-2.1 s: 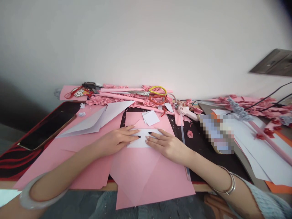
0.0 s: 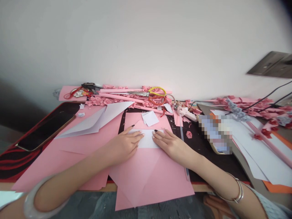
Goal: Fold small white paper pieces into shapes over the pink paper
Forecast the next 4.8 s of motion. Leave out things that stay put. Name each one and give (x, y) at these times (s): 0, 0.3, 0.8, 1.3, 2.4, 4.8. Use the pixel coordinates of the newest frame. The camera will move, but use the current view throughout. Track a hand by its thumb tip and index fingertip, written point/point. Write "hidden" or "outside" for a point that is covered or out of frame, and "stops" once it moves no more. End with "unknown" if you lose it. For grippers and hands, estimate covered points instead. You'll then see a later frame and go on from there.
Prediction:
creased white paper square: (147, 139) (145, 137) (142, 135) (147, 138) (133, 135) (155, 129)
left hand: (138, 146)/(145, 143) (140, 152)/(147, 146) (140, 153)/(148, 146) (140, 153)/(148, 147) (140, 153)/(148, 152) (138, 128)/(138, 131)
right hand: (161, 145)/(153, 139) (158, 146)/(150, 141) (155, 142)/(147, 133) (166, 139)/(157, 131) (144, 140)/(136, 134) (165, 130)/(160, 118)

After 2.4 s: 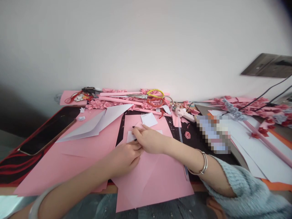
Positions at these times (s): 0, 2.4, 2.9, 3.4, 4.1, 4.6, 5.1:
creased white paper square: (132, 137) (154, 130) (146, 136) (146, 143) (147, 143) (146, 140) (146, 139)
left hand: (139, 155)/(147, 154) (137, 129)/(138, 132) (141, 131)/(141, 128) (141, 137)/(145, 134) unknown
right hand: (143, 142)/(135, 136) (163, 131)/(159, 120) (157, 138)/(151, 132) (158, 136)/(153, 132) (170, 132)/(155, 133) (156, 137)/(148, 129) (155, 139)/(148, 130)

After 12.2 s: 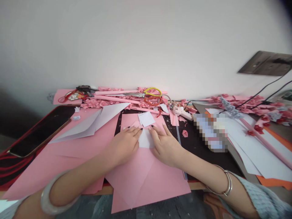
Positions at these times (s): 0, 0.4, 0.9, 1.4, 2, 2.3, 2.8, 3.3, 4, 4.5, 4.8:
creased white paper square: (145, 138) (138, 138) (142, 138) (141, 136) (141, 136) (141, 138) (140, 146) (141, 149) (144, 127) (145, 126) (145, 119)
left hand: (137, 139)/(143, 130) (122, 131)/(127, 123) (136, 146)/(141, 129) (134, 140)/(139, 129) (134, 140)/(140, 130) (133, 134)/(139, 130) (134, 139)/(138, 134) (136, 140)/(141, 133) (136, 128)/(142, 128) (136, 128)/(144, 129) (128, 122)/(135, 123)
right hand: (154, 145)/(150, 130) (155, 140)/(150, 132) (149, 145)/(148, 130) (149, 143)/(147, 130) (148, 142)/(147, 130) (154, 137)/(147, 129) (153, 140)/(144, 136) (145, 150)/(149, 140) (153, 129)/(147, 129) (155, 127)/(149, 128) (169, 115)/(164, 115)

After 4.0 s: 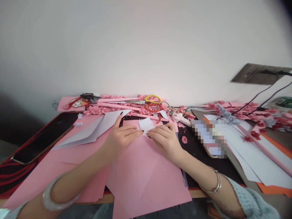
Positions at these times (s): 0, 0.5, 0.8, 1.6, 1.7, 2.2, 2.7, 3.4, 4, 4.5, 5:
creased white paper square: (145, 134) (145, 133) (146, 126) (147, 133) (145, 131) (153, 137) (154, 137) (153, 137) (149, 149) (145, 134) (148, 132)
left hand: (137, 135)/(143, 135) (137, 135)/(145, 136) (130, 129)/(136, 130) (132, 130)/(137, 132) (128, 127)/(133, 128) (132, 128)/(139, 119) (136, 141)/(139, 117) (134, 139)/(139, 118) (138, 140)/(143, 136) (134, 129)/(133, 119) unknown
right hand: (153, 136)/(147, 135) (155, 133)/(150, 135) (168, 122)/(164, 122) (161, 131)/(156, 133) (163, 129)/(158, 131) (160, 131)/(157, 132) (160, 134)/(155, 131) (160, 134)/(155, 132) (156, 142)/(151, 142) (161, 129)/(157, 133) (162, 130)/(160, 118)

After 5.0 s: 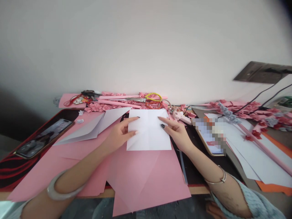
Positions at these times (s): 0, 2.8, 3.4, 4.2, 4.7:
creased white paper square: (148, 130) (143, 145) (146, 147) (155, 132) (153, 134)
right hand: (163, 127)/(161, 115) (166, 133)/(162, 137) (157, 136)/(157, 142) (165, 127)/(165, 130) (163, 130)/(161, 131)

